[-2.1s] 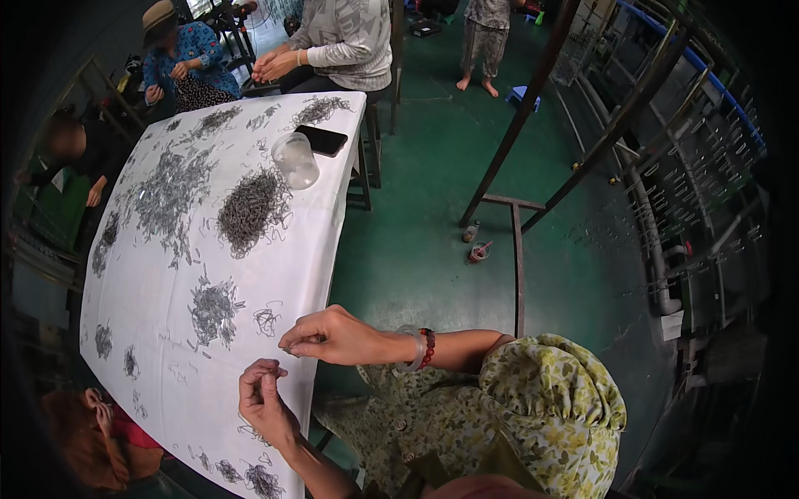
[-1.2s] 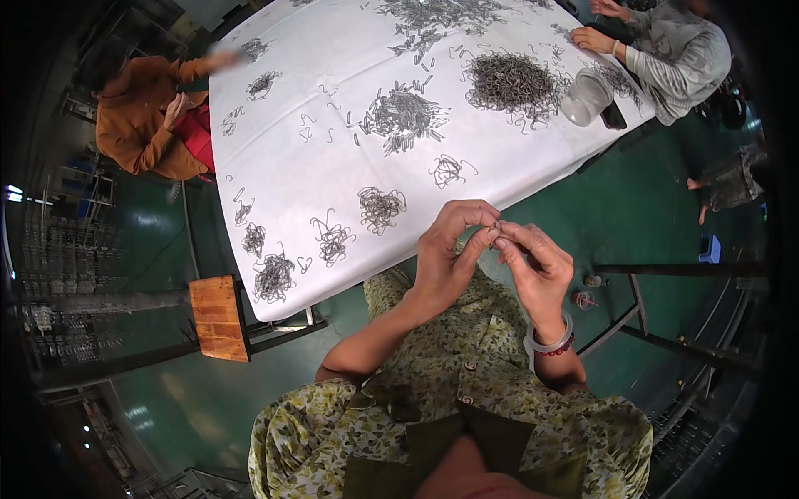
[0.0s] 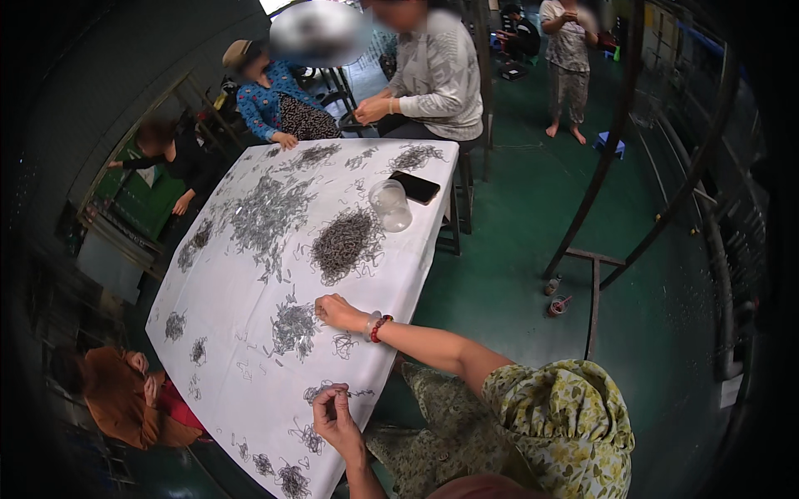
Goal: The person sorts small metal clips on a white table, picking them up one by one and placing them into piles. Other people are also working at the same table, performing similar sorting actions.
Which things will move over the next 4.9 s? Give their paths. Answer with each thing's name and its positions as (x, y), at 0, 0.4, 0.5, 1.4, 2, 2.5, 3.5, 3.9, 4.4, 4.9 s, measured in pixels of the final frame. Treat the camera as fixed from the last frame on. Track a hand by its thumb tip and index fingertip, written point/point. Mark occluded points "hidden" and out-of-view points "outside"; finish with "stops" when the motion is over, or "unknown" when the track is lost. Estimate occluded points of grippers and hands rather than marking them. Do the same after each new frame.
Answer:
chain of metal hooks and clips: (355, 394) (362, 390) (360, 389) (363, 370) (360, 393) (363, 391) (345, 371) (338, 375) (346, 364) (350, 363)
left hand: (339, 392)/(338, 391) (343, 381)/(342, 380) (342, 377)/(340, 376) (367, 380)/(365, 372) (262, 366)/(265, 374) (311, 366)/(312, 361) (348, 383)/(347, 375) (343, 383)/(343, 378) (343, 379)/(342, 374) (349, 374)/(347, 368)
right hand: (323, 314)/(322, 312) (349, 382)/(345, 378) (348, 380)/(343, 374) (363, 371)/(357, 367) (363, 380)/(359, 375) (366, 376)/(361, 372) (333, 312)/(335, 310) (327, 322)/(322, 320) (349, 355)/(345, 351) (353, 356)/(349, 356)

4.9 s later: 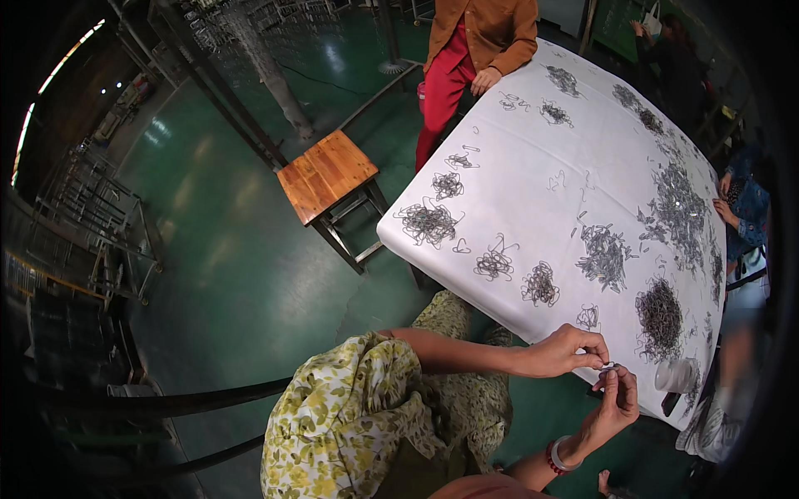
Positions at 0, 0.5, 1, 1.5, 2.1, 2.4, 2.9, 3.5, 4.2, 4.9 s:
chain of metal hooks and clips: (607, 368) (596, 371) (574, 366) (580, 369) (570, 360) (573, 358) (561, 349) (592, 355) (596, 360) (568, 354)
left hand: (598, 365)/(601, 360) (582, 372)/(586, 368) (572, 195)/(572, 193) (571, 198)/(569, 196) (582, 353)/(582, 354) (577, 352)/(580, 349) (570, 362)/(575, 358) (580, 353)/(583, 348) (584, 360)/(586, 355) (548, 178)/(537, 177)
right hand: (612, 372)/(614, 368) (604, 377)/(609, 372) (576, 374)/(590, 366) (578, 374)/(587, 365) (575, 364)/(585, 356) (571, 365)/(584, 356) (608, 294)/(613, 291) (604, 354)/(606, 350) (602, 365)/(604, 359) (573, 358)/(581, 355)

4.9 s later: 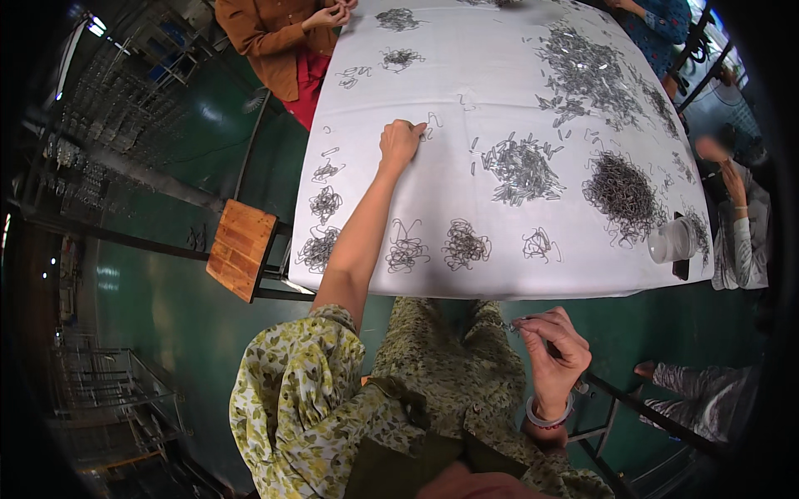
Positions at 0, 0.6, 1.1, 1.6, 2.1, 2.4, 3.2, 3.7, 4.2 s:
chain of metal hooks and clips: (509, 327) (514, 325) (528, 318) (526, 310) (523, 308) (521, 313) (532, 323) (559, 330) (565, 339)
left hand: (424, 129)/(414, 133) (484, 200)/(487, 196) (520, 319)/(525, 312) (521, 311)/(524, 304) (514, 308)/(516, 302) (511, 310)/(515, 305) (532, 326)/(535, 317) (551, 331)/(556, 324) (558, 333)/(565, 330)
right hand: (519, 327)/(525, 322) (528, 325)/(536, 307) (533, 321)/(543, 306) (551, 310)/(561, 292) (561, 200)/(557, 196) (560, 205)/(556, 199) (575, 277)/(576, 263) (561, 337)/(567, 329) (568, 345)/(572, 338)

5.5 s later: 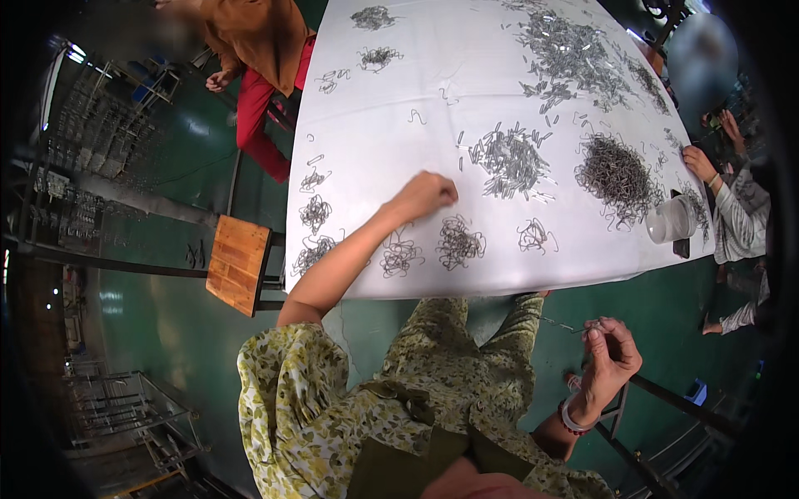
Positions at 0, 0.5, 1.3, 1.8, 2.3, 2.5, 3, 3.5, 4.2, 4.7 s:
chain of metal hooks and clips: (568, 327) (583, 332) (569, 319) (571, 311) (576, 304) (570, 307) (562, 298) (583, 297) (585, 317) (601, 302)
left hand: (450, 195)/(450, 192) (409, 116)/(405, 115) (563, 319)/(566, 311) (563, 309)/(564, 303) (567, 301)/(570, 298) (561, 303)/(563, 300) (555, 302)/(559, 296) (571, 300)/(574, 293) (421, 111)/(414, 120) (513, 168)/(514, 165)
right hand: (590, 331)/(601, 322) (591, 335)/(601, 326) (567, 326)/(575, 314) (569, 320)/(577, 313) (600, 259)/(600, 245) (554, 191)/(549, 185) (561, 217)/(560, 205) (588, 305)/(591, 299) (605, 323)/(614, 316) (611, 301)/(621, 286)

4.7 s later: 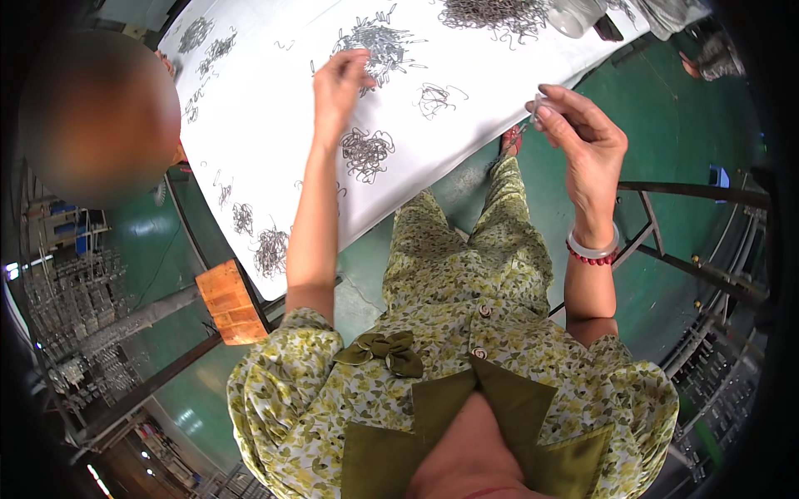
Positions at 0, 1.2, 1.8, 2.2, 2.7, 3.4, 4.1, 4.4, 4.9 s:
chain of metal hooks and clips: (531, 119) (486, 145) (489, 130) (511, 132) (513, 152) (515, 157) (527, 155) (513, 127) (505, 131)
left hand: (360, 59)/(364, 56) (479, 149)/(482, 139) (476, 134)/(475, 126) (501, 147)/(500, 134) (286, 45)/(284, 44) (353, 122)/(353, 123) (325, 44)/(325, 42) (483, 106)/(479, 92) (505, 121)/(501, 109)
right hand: (541, 110)/(542, 87) (424, 68)/(411, 62) (504, 130)/(501, 119) (523, 132)/(524, 119) (537, 145)/(542, 133) (541, 148)/(546, 136) (542, 155)/(547, 141) (531, 118)/(530, 103) (519, 115)/(515, 100)

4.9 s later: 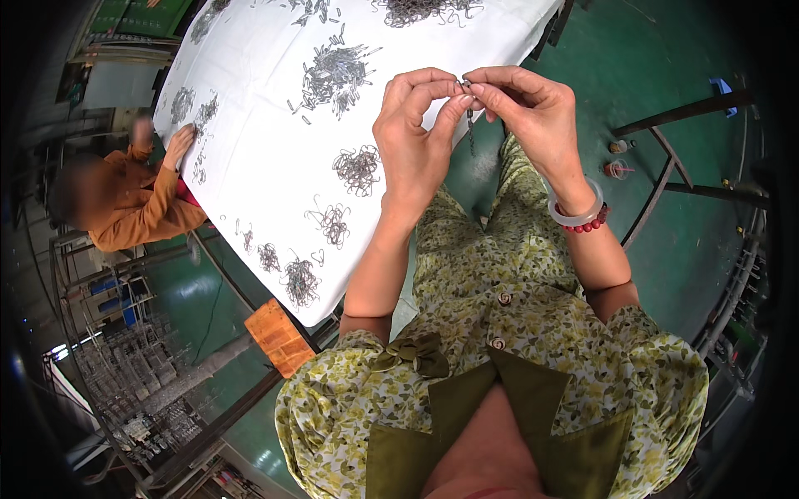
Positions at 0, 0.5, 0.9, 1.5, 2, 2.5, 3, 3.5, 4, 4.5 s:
chain of metal hooks and clips: (469, 110) (438, 128) (454, 126) (479, 116) (498, 86) (516, 86) (533, 76) (525, 82) (559, 78) hidden
left hand: (467, 99)/(457, 89) (463, 112)/(454, 92) (481, 124)/(477, 110) (479, 85)/(475, 72) (493, 87)/(488, 78) (455, 27)/(450, 33) (458, 24)/(459, 24) (521, 56)/(517, 49) (570, 36)/(566, 18) unknown
right hand: (478, 88)/(468, 74) (463, 41)/(454, 29) (386, 53)/(375, 46) (503, 57)/(494, 50) (512, 63)/(506, 52) (520, 87)/(520, 73) (543, 63)/(538, 44) (536, 61)/(530, 46) (585, 56)/(584, 30) unknown

